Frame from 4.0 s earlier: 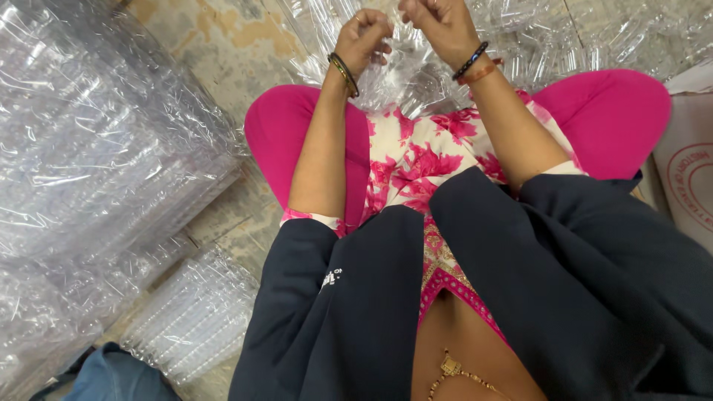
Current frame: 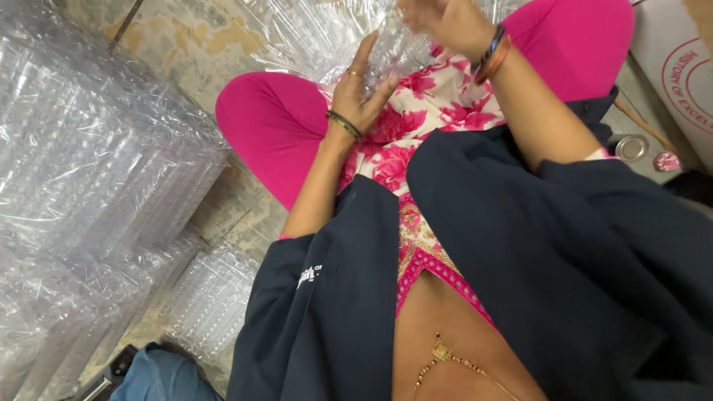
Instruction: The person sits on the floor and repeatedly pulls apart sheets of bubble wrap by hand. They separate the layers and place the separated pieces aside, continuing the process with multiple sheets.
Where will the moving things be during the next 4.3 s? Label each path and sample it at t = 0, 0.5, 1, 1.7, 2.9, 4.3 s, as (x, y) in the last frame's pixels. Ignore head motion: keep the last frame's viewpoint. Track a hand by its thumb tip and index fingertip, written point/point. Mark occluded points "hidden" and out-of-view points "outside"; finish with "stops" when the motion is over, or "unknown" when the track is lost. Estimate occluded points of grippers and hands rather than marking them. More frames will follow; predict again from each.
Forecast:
stack of clear plastic tubes: (392, 50) (416, 124) (409, 120) (409, 120) (409, 120) (450, 104)
left hand: (399, 86)/(375, 34) (413, 131)/(428, 108) (393, 46)/(388, 30) unknown

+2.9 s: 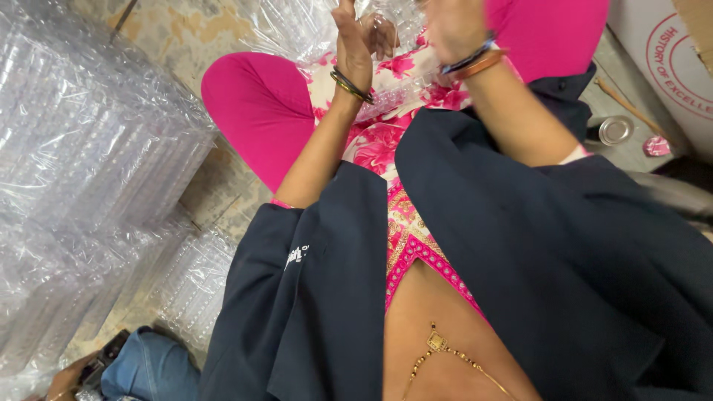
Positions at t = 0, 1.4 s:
stack of clear plastic tubes: (401, 97) (429, 80)
left hand: (336, 17)/outside (415, 102)/(412, 66)
right hand: (407, 2)/(405, 12) (447, 73)/(448, 62)

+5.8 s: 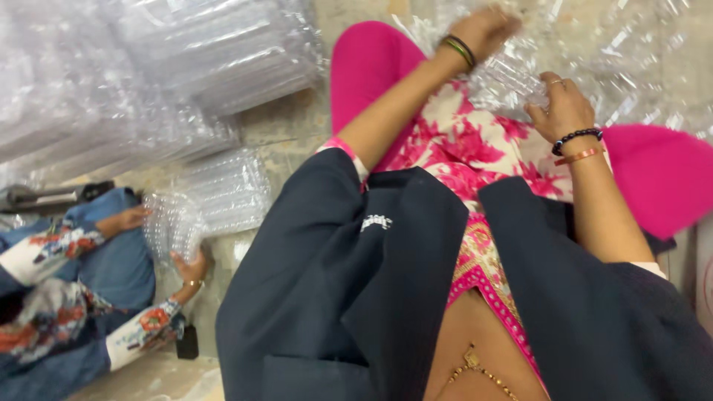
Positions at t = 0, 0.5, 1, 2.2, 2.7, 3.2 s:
clear plastic bag of tubes: (474, 50) (467, 38) (428, 29) (432, 8) (435, 23) (451, 42)
left hand: (539, 34)/(540, 22) outside (508, 41)/(520, 24) (456, 69)/(455, 19) outside outside
right hand: (525, 108)/(541, 78) (487, 70)/(495, 44) (416, 38)/(421, 1) unknown

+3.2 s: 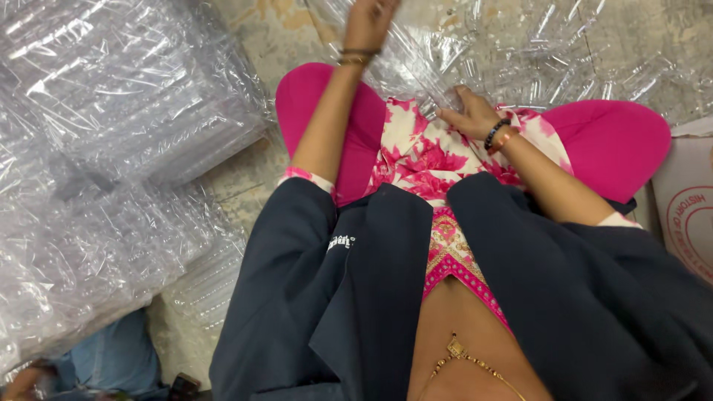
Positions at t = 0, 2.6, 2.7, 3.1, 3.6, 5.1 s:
clear plastic bag of tubes: (396, 53) (349, 43) stops
stack of clear plastic tubes: hidden outside outside (487, 67) (468, 103) (463, 97)
left hand: outside (428, 2)/outside (439, 13)/outside (459, 82)/(454, 59) (449, 109)/(448, 89) (455, 98)/(456, 85)

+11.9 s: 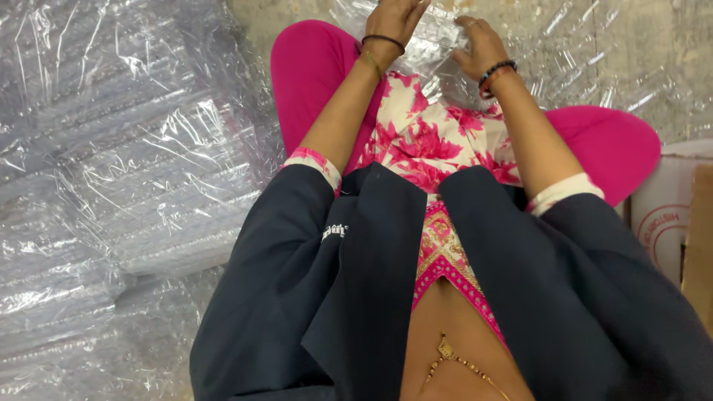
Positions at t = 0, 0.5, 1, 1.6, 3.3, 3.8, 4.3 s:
clear plastic bag of tubes: (421, 39) (414, 35) (400, 28) (398, 6) (435, 262) (476, 259) (493, 153)
right hand: (451, 53)/(457, 17) (438, 53)/(439, 17) (433, 48)/(437, 15) (330, 27)/outside (576, 348)/(596, 345) (540, 291)/(573, 202) (591, 138)/(589, 111)

